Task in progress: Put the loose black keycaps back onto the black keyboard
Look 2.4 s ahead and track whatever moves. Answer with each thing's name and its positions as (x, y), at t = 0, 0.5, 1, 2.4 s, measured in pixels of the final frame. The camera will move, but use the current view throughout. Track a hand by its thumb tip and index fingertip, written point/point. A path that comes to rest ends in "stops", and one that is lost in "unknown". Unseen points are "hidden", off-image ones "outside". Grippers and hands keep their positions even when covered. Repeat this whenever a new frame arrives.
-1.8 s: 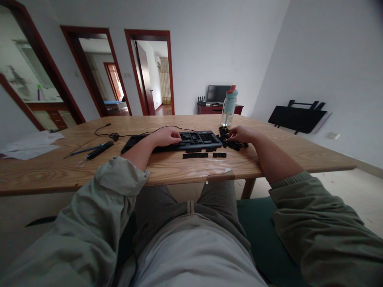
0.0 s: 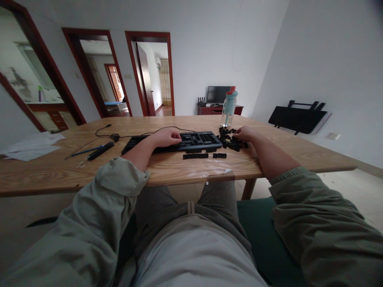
black keycap: (233, 136) (230, 128) stops
right hand: (232, 137)/(234, 139) (229, 128)/(229, 130) (230, 130)/(228, 131) (231, 129)/(225, 130)

